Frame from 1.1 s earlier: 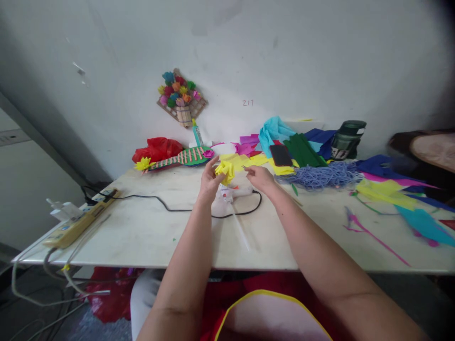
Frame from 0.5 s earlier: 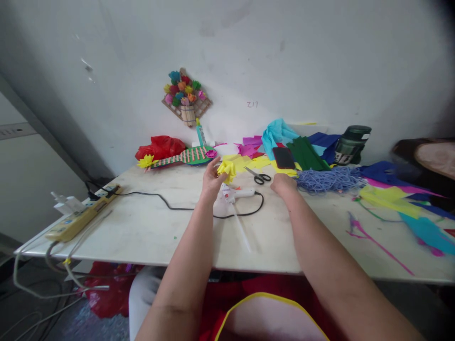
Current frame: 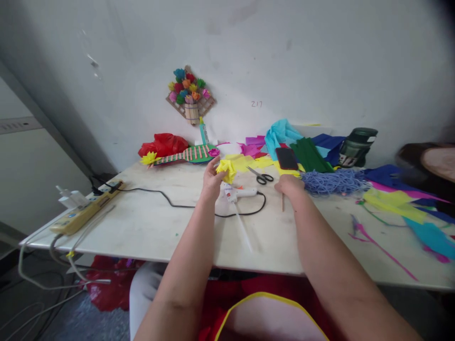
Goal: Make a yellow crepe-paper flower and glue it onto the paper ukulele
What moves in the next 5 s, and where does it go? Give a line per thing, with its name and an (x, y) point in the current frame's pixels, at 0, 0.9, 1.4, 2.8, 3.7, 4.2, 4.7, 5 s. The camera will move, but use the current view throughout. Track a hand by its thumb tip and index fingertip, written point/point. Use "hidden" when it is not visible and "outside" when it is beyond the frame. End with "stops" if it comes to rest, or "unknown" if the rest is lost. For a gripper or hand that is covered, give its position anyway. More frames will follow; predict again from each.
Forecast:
yellow crepe-paper flower: (227, 170) (230, 172) (232, 172) (238, 180) (238, 183) (237, 187) stops
thin wooden stick: (283, 199) (256, 169) (258, 170) (256, 174) (254, 173) (249, 174) stops
left hand: (228, 171)/(220, 156) (232, 175)/(228, 159) (234, 176)/(230, 160) (239, 184)/(240, 167) (236, 184)/(240, 167) (235, 176)/(239, 174) (235, 179)/(239, 177) (235, 181)/(236, 181)
right hand: (278, 186)/(280, 183) (256, 169)/(257, 175) (259, 171)/(262, 176) (254, 176)/(246, 169) (249, 177)/(240, 173) (247, 178)/(238, 175) stops

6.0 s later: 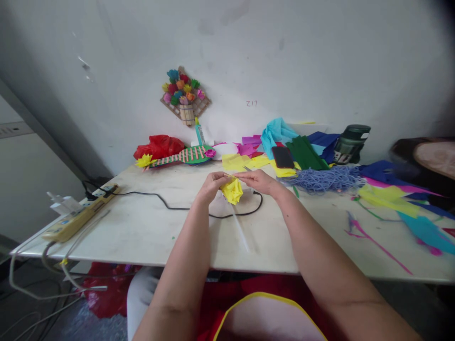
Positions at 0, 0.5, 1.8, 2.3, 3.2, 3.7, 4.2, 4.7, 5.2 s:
yellow crepe-paper flower: (232, 190) (232, 192) (236, 192) (237, 192) (237, 187) (236, 187) (237, 184) (237, 180) (237, 178)
thin wooden stick: (240, 176) (240, 176) (245, 177) (245, 177) (246, 176) (246, 176) (247, 175) (251, 172) (251, 172)
left hand: (232, 179)/(233, 182) (234, 180)/(233, 183) (236, 178)/(233, 185) (238, 180)/(234, 185) (235, 177)/(232, 182) (235, 176)/(230, 182) (229, 174)/(233, 176) (237, 185)/(234, 173) (238, 184)/(234, 170)
right hand: (240, 180)/(230, 177) (240, 180)/(231, 175) (240, 179)/(238, 181) (241, 180)/(238, 181) (242, 180)/(236, 178) (243, 179)/(235, 177) (242, 178)/(238, 179) (244, 175)/(243, 177) (243, 174)/(244, 177)

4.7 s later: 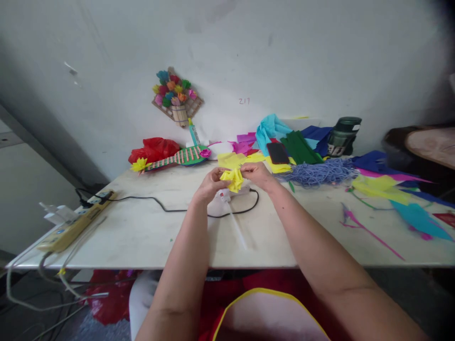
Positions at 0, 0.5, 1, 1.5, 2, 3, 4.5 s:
yellow crepe-paper flower: (232, 179) (232, 177) (232, 178) (231, 176) (229, 176) (224, 172) (226, 180)
thin wooden stick: (245, 170) (246, 170) (245, 171) (246, 172) (249, 173) (271, 183) (288, 191)
left hand: (232, 184)/(229, 172) (233, 183)/(229, 169) (233, 184)/(231, 172) (232, 183)/(231, 172) (230, 182)/(229, 170) (227, 176)/(220, 161) (230, 181)/(228, 170)
right hand: (239, 173)/(238, 176) (238, 173)/(239, 175) (238, 173)/(238, 175) (239, 175)/(237, 174) (244, 173)/(251, 180) (269, 178)/(270, 178) (233, 178)/(233, 175)

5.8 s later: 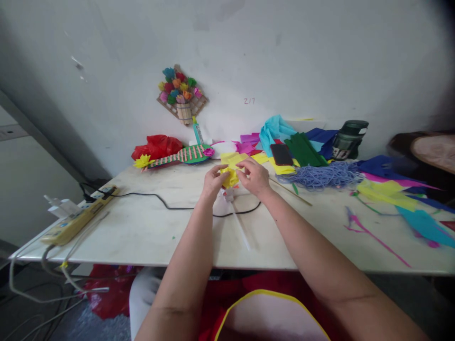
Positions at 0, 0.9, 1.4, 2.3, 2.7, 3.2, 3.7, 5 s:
yellow crepe-paper flower: (230, 177) (235, 171) (235, 179) (234, 181) (235, 170) (231, 172) (218, 171) (224, 176)
thin wooden stick: (292, 193) (292, 193) (292, 193) (292, 193) (292, 193) (292, 193) hidden (254, 170)
left hand: (230, 173)/(228, 167) (233, 169)/(227, 160) (223, 161)/(233, 165) (231, 170)/(239, 170) (234, 177)/(230, 161) (230, 176)/(224, 166) (217, 172)/(213, 167) (223, 176)/(221, 170)
right hand: (238, 171)/(236, 167) (238, 172)/(238, 162) (240, 181)/(231, 160) (241, 177)/(233, 164) (243, 172)/(239, 157) (244, 173)/(237, 159) (276, 183)/(278, 180) (252, 169)/(251, 171)

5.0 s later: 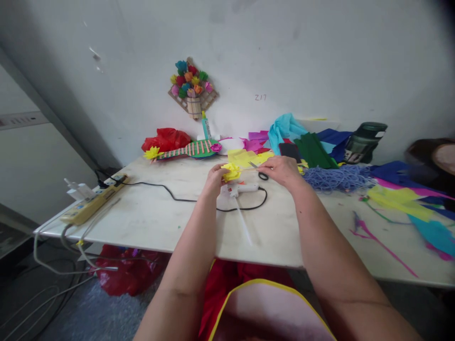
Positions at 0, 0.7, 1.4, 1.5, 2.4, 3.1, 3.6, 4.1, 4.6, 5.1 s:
right hand: (259, 167)/(258, 169) (259, 170)/(258, 171) (257, 171)/(257, 173) (256, 171)/(257, 173) (253, 172)/(255, 175) (250, 170)/(253, 173) (255, 168)/(257, 171) (260, 167)/(261, 170) (252, 161)/(256, 171) (259, 158)/(262, 167)

